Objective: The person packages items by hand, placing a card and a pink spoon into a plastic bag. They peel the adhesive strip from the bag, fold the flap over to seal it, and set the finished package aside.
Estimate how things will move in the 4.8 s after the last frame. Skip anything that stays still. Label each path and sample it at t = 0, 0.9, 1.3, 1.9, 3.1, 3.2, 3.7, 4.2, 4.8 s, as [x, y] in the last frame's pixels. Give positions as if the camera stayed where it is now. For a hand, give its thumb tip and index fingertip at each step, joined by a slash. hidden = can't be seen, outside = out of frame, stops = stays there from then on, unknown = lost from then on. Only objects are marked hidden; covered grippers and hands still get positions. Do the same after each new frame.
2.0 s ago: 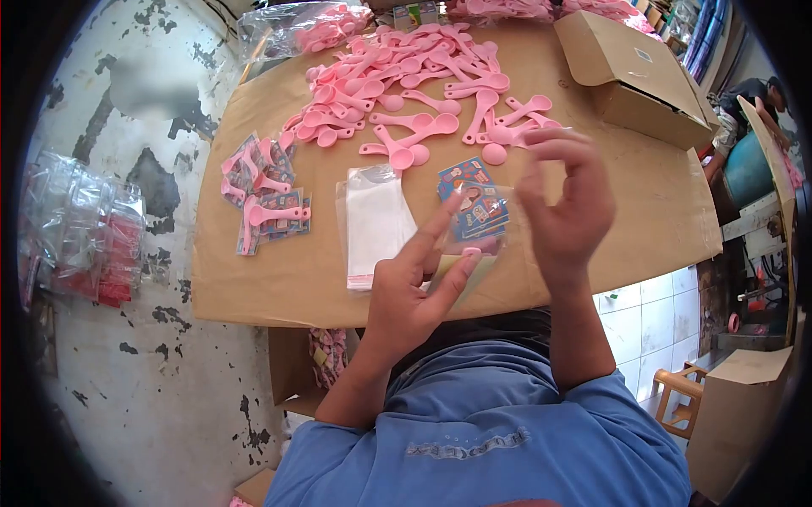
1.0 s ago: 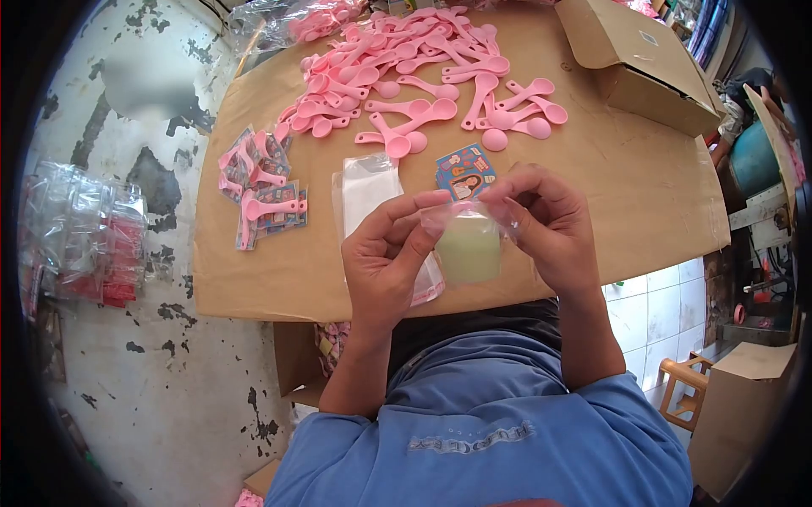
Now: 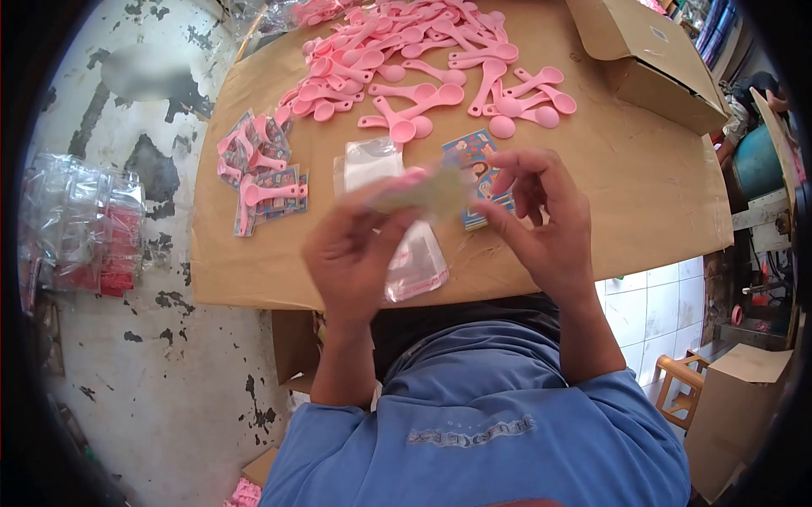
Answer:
bagged pink spoon and card: [419, 193] [290, 153] stops
clear plastic bag: hidden [364, 201] [324, 202] [303, 198] [373, 203] [372, 198] [401, 237] [391, 234] [330, 232]
blue picture card: [476, 165] [501, 144] [501, 139] [369, 236] [386, 185] [389, 194] [391, 233] [369, 223] [311, 226]
left hand: [402, 215]/[390, 176] [350, 217]/[344, 226] [305, 212]/[312, 216] [293, 212]/[292, 199] [406, 218]/[395, 185] [411, 224]/[399, 191] [357, 202]/[329, 138] [360, 203]/[354, 139] [271, 202]/[286, 173]
right hand: [486, 207]/[500, 164] [513, 163]/[525, 172] [516, 162]/[514, 168] [407, 243]/[412, 234] [432, 202]/[436, 191] [430, 199]/[432, 190] [425, 231]/[429, 221] [422, 235]/[441, 214] [481, 234]/[480, 212]

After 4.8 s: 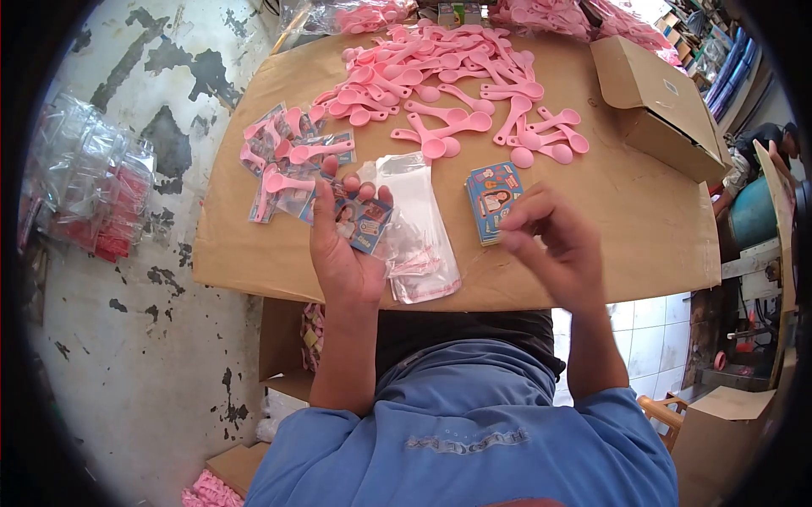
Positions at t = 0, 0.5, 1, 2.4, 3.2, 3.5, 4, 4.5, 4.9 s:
clear plastic bag: [365, 224] [369, 220] [378, 221] [389, 221] [345, 254] [348, 254] [347, 251] [339, 213] [384, 205]
blue picture card: [349, 215] [357, 212] [369, 212] [376, 212] [334, 248] [336, 248] [336, 245] [320, 209] [367, 199]
pink plastic spoon: hidden hidden hidden hidden hidden [444, 102] [508, 72] [475, 217] [410, 216]
left hand: [315, 186]/[332, 163] [325, 189]/[346, 158] [334, 184]/[365, 159] [337, 181]/[368, 166] [295, 220]/[325, 200] [298, 222]/[327, 202] [297, 218]/[325, 198] [270, 196]/[294, 173] [311, 180]/[343, 152]
right hand: [508, 241]/[509, 222] [501, 211]/[502, 178] [445, 271]/[430, 244] [464, 279]/[447, 272] [409, 131]/[413, 101] [439, 122]/[441, 101] [502, 84]/[503, 73] [524, 202]/[524, 195] [473, 244]/[472, 231]

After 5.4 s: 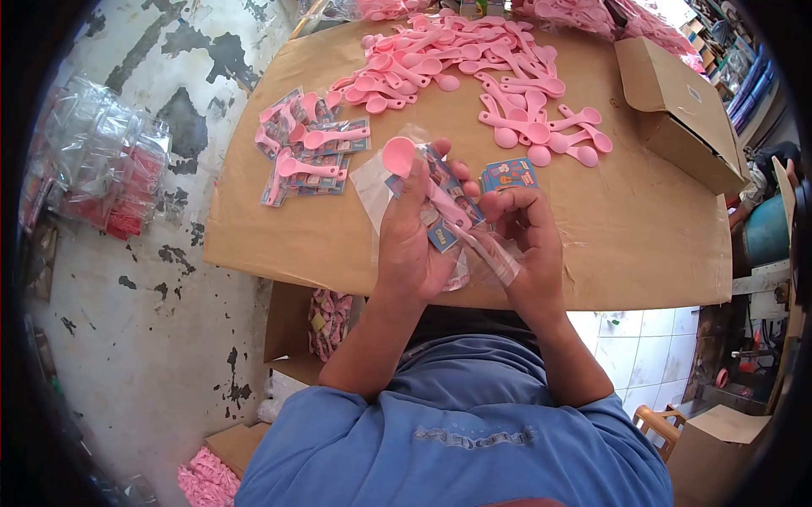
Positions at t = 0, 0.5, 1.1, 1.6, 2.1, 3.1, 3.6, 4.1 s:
clear plastic bag: [447, 213] [443, 212] [445, 219] [512, 264] [482, 230] [492, 240] [478, 235] [495, 235]
blue picture card: [434, 203] [437, 201] [436, 205] [486, 234] [479, 247] [487, 254] [476, 248] [494, 237]
pink plastic spoon: [429, 188] [432, 190] [431, 193] [484, 223] [484, 216] [480, 215] [477, 215] [493, 205]
left hand: [406, 163]/[441, 145] [412, 161]/[449, 150] [421, 163]/[464, 149] [428, 176]/[468, 155] [482, 214]/[488, 181] [503, 245]/[498, 181] [479, 218]/[485, 193] [470, 214]/[477, 190]
right hand: [468, 238]/[497, 208] [474, 250]/[472, 223] [504, 231]/[488, 206] [502, 256]/[498, 227] [496, 234]/[512, 177] [527, 191]/[533, 176] [645, 186]/[644, 185] [522, 212]/[512, 202]

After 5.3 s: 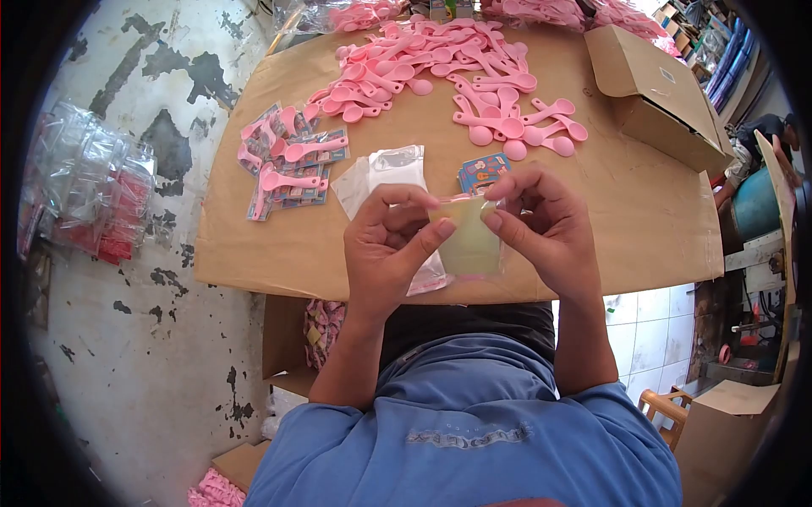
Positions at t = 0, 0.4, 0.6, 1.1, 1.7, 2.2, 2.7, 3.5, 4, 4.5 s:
clear plastic bag: [466, 237] [463, 210] [307, 140] [287, 153] stops
blue picture card: [466, 237] [463, 207] [307, 140] [290, 157] stops
pink plastic spoon: [462, 200] [356, 155] [304, 136] [287, 153] stops
clear plastic bag: hidden hidden hidden [384, 213] [358, 203] [361, 190] [308, 202] [335, 183] [363, 174] [367, 188]
blue picture card: [486, 172] [486, 172] [486, 172] [485, 187] [524, 164] [471, 185] [393, 248] [422, 209] [437, 204] [451, 211]
left hand: [444, 227]/[435, 194] [435, 228]/[435, 195] [293, 170]/[292, 149] [367, 220]/[345, 230] [355, 212]/[349, 217] [356, 209]/[357, 204] [300, 199]/[304, 188] [337, 187]/[334, 178] [372, 188]/[370, 172] [379, 184]/[374, 172]
right hand: [492, 217]/[493, 193] [490, 212]/[503, 170] [513, 192]/[520, 175] [498, 193]/[524, 194] [531, 170]/[536, 175] [485, 202]/[484, 200] [414, 250]/[428, 246] [440, 219]/[438, 219] [450, 216]/[446, 216] [463, 221]/[460, 218]

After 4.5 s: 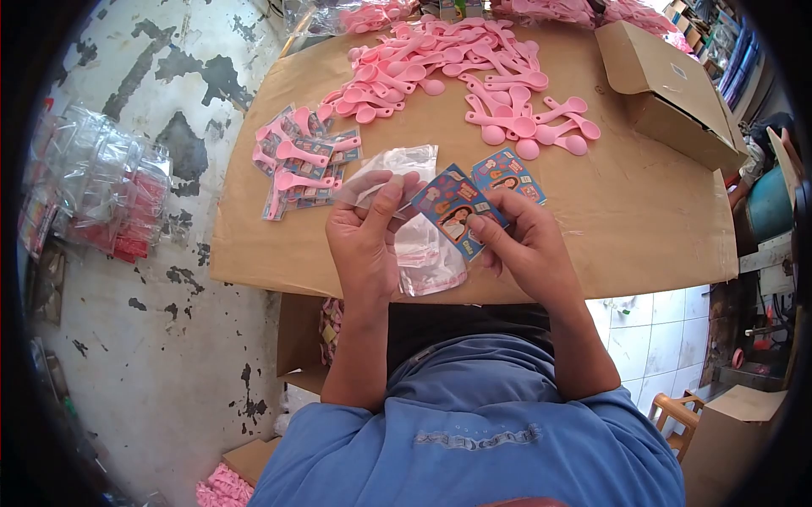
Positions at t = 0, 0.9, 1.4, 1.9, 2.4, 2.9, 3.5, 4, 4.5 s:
clear plastic bag: [378, 188] [420, 196] [422, 185] [439, 221] [398, 224] [412, 262] [357, 275] [386, 245] [460, 235]
blue picture card: [458, 210] [451, 209] [430, 198] [421, 212] [380, 213] [395, 246] [337, 265] [363, 232] [439, 218]
pink plastic spoon: [502, 122] [502, 122] [502, 122] [502, 122] [502, 122] [484, 109] [527, 97] [441, 247] [434, 207]
left hand: [390, 184]/[385, 172] [423, 191]/[415, 175] [452, 204]/[445, 173] [409, 191]/[394, 138] [358, 183]/[356, 143] [349, 225]/[390, 177] [280, 269]/[308, 214] [308, 231]/[343, 180] [402, 191]/[437, 162]
right hand: [473, 221]/[471, 217] [485, 216]/[486, 210] [471, 204]/[470, 199] [456, 227]/[470, 225] [474, 248]/[479, 235] [483, 116]/[477, 104] [550, 100]/[548, 87] [514, 262]/[510, 249] [487, 256]/[504, 220]

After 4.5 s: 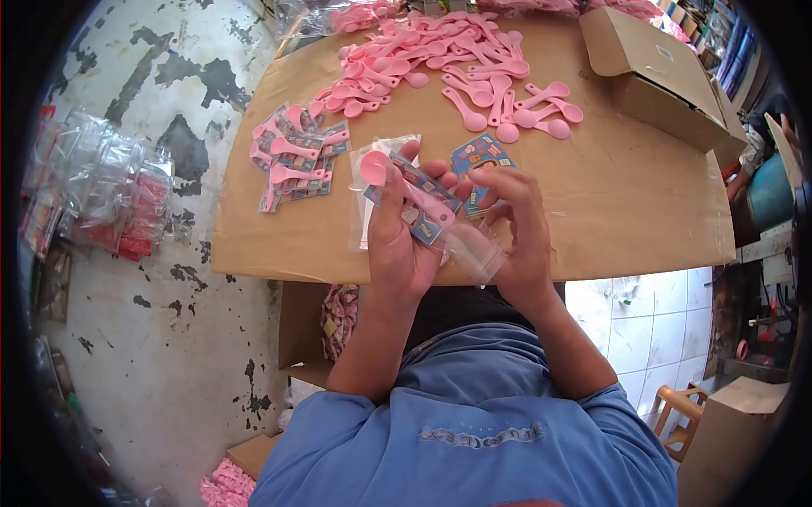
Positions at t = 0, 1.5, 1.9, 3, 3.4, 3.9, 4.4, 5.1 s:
clear plastic bag: [431, 213] [452, 202] [460, 204] [450, 204] [453, 213] [453, 194] [303, 137] [328, 138]
blue picture card: [414, 199] [450, 217] [456, 221] [451, 206] [453, 216] [453, 195] [303, 139] [330, 140]
pink plastic spoon: [409, 189] [455, 184] [469, 198] [445, 175] [447, 182] [446, 176] [305, 132] [326, 138]
blue picture card: [482, 158] [482, 158] [482, 158] [482, 158] [482, 158] [482, 158] [482, 158] [513, 144]
left hand: [375, 173]/[409, 146] [454, 190]/[438, 139] [459, 206]/[450, 148] [419, 178]/[426, 161] [410, 194]/[412, 185] [433, 200]/[430, 168] [292, 159]/[279, 140] [351, 195]/[354, 198]
right hand: [459, 233]/[472, 197] [469, 150]/[466, 126] [475, 145]/[475, 128] [469, 165]/[464, 159] [482, 177]/[472, 181] [465, 174]/[470, 134] [474, 171]/[480, 154] [512, 149]/[523, 155]

